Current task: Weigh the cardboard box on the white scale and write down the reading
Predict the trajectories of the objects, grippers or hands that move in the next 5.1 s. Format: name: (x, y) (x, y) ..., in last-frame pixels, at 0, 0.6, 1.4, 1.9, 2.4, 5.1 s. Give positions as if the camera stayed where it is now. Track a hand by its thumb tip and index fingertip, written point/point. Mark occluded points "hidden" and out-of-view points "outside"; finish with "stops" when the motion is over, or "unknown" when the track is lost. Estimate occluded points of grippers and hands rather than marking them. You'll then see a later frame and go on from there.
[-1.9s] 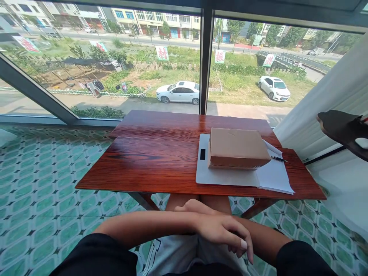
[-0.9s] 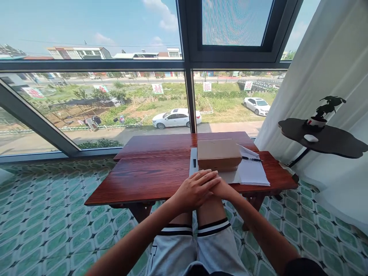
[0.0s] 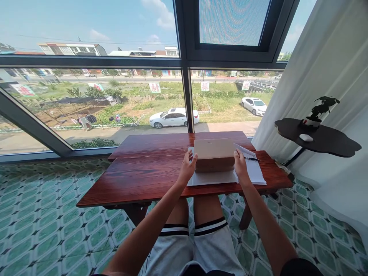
brown cardboard box: (214, 154) (215, 154) (210, 152) (192, 151) (171, 154) (161, 162)
left hand: (196, 154)/(192, 149) (198, 155)/(196, 149) (191, 153)/(191, 148) (170, 155)/(172, 148) (147, 159)/(148, 153) (134, 167)/(138, 160)
right hand: (236, 151)/(235, 148) (236, 152)/(233, 151) (228, 151)/(229, 149) (210, 151)/(212, 149) (189, 152)/(192, 149) (175, 167)/(183, 159)

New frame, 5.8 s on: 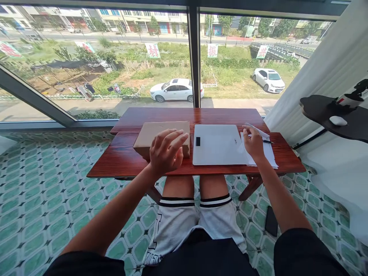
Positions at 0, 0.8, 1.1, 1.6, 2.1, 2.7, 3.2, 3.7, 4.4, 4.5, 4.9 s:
black pen: (266, 141) (257, 139) (257, 139) (279, 140) (284, 142) (281, 141) (281, 142) (281, 141) (282, 141) (286, 141) (274, 141)
left hand: (179, 148)/(188, 135) (259, 181)/(269, 178) (268, 173)/(276, 168) (266, 175)/(272, 167) (266, 174)/(268, 169) stops
right hand: (245, 130)/(242, 128) (263, 141)/(261, 139) (263, 140)/(263, 141) (272, 135)/(275, 139) (268, 136)/(272, 143) (268, 137)/(269, 143) (268, 137)/(269, 144) (268, 138)/(270, 143) (269, 138)/(270, 143) (273, 136)/(273, 142) (270, 136)/(274, 133)

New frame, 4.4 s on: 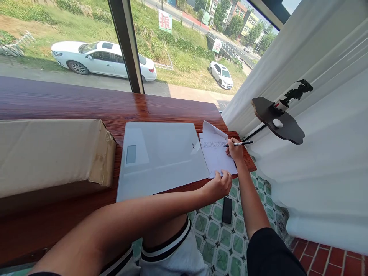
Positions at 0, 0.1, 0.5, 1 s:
black pen: (240, 143) (244, 144) (233, 143) (219, 135)
right hand: (228, 140)/(229, 146) (232, 138)/(232, 144) (229, 138)/(232, 134) (226, 139)/(227, 137)

